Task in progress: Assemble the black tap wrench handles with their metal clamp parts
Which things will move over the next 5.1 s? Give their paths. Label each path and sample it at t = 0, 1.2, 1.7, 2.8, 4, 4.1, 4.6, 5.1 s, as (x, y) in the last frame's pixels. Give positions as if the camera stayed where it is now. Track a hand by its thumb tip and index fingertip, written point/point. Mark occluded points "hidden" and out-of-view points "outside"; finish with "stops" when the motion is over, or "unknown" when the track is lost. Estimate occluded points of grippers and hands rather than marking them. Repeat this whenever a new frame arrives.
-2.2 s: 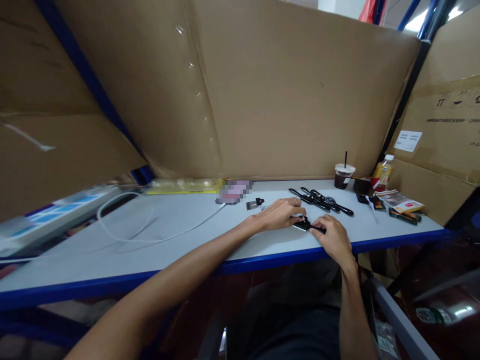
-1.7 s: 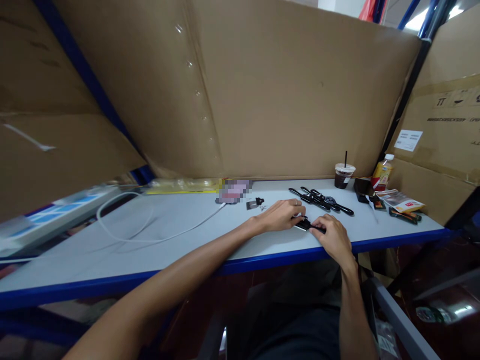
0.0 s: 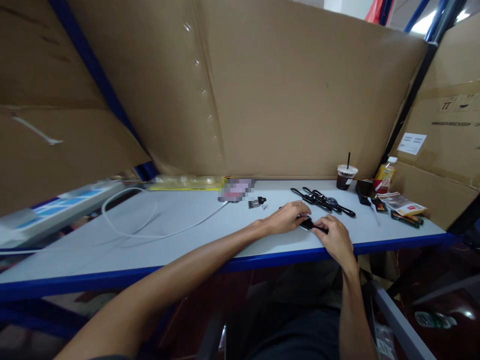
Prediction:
left hand: (305, 217)/(312, 217) (307, 219)/(312, 220) (294, 211)/(311, 211) (297, 218)/(295, 222) (296, 219)/(309, 225) (294, 218)/(313, 221) (307, 220)/(304, 217) (293, 213)/(297, 218)

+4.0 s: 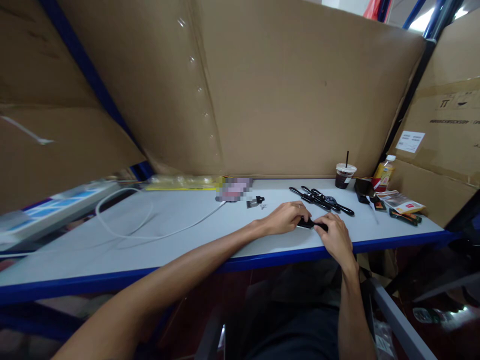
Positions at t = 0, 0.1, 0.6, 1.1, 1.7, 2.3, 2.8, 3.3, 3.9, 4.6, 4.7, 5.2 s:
left hand: (295, 218)/(308, 224) (293, 217)/(311, 220) (306, 219)/(303, 216) (292, 212)/(296, 217) (294, 216)/(293, 220) (305, 220)/(306, 218) (303, 213)/(304, 215) (299, 215)/(302, 220) (299, 216)/(308, 220) (309, 219)/(300, 218) (307, 218)/(301, 219) (302, 215)/(308, 219)

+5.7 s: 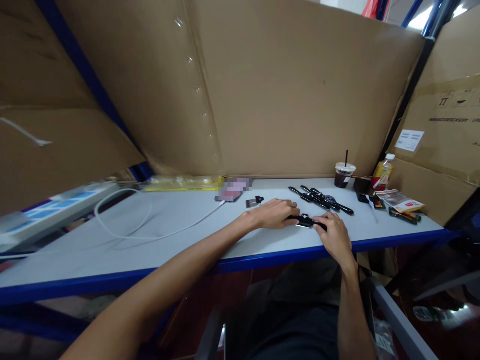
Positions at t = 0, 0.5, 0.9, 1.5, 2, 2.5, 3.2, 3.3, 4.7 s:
black smartwatch with strap: (305, 221) (305, 221) (305, 221) (305, 221) (306, 221) (305, 221) (305, 222) (306, 223) (310, 204)
left hand: (297, 220)/(294, 221) (297, 222)/(294, 222) (298, 222)/(294, 222) (298, 221)/(294, 222) (298, 221)/(293, 222) (302, 211)/(297, 214) (302, 214)/(307, 221) (302, 214)/(308, 222) (297, 209)/(301, 210)
right hand: (317, 224)/(311, 219) (317, 224)/(310, 220) (318, 224)/(311, 220) (316, 225)/(311, 220) (314, 225)/(313, 223) (318, 225)/(312, 220) (317, 225)/(311, 222) (317, 225)/(311, 222) (327, 199)/(329, 201)

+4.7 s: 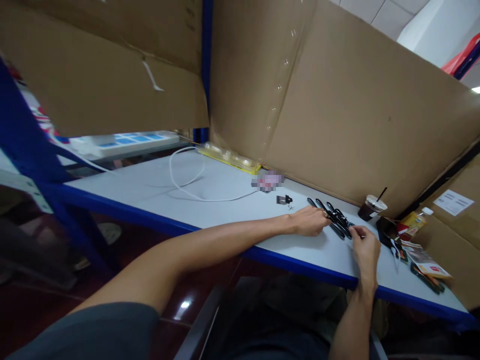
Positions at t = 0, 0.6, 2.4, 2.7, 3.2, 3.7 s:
black smartwatch with strap: (333, 225) (331, 220) (332, 234) stops
right hand: (351, 228)/(350, 230) (362, 243)/(363, 244) (332, 245)/(332, 247) stops

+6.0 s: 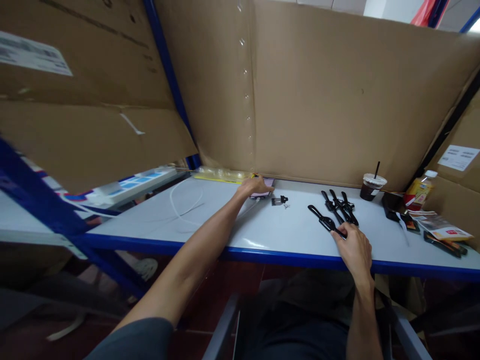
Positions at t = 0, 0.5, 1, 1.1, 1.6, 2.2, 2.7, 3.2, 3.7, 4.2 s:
smartphone: (263, 187) (283, 168) (294, 199) (291, 203) (280, 213) (280, 214) stops
white charging cable: (179, 216) (186, 217) (179, 243) (180, 260) (179, 287) (184, 286) stops
left hand: (274, 189)/(263, 183) (285, 182)/(273, 155) (295, 216)/(281, 179) (291, 211)/(277, 185) (268, 214)/(278, 207) (267, 214)/(282, 213) (267, 218)/(282, 217) (266, 218)/(282, 219) stops
right hand: (336, 231)/(338, 234) (332, 211)/(328, 210) (299, 204)/(294, 210) (300, 205)/(294, 210) (281, 230)/(284, 210) (278, 234)/(283, 212) (283, 225)/(285, 210) (288, 224)/(285, 210) stops

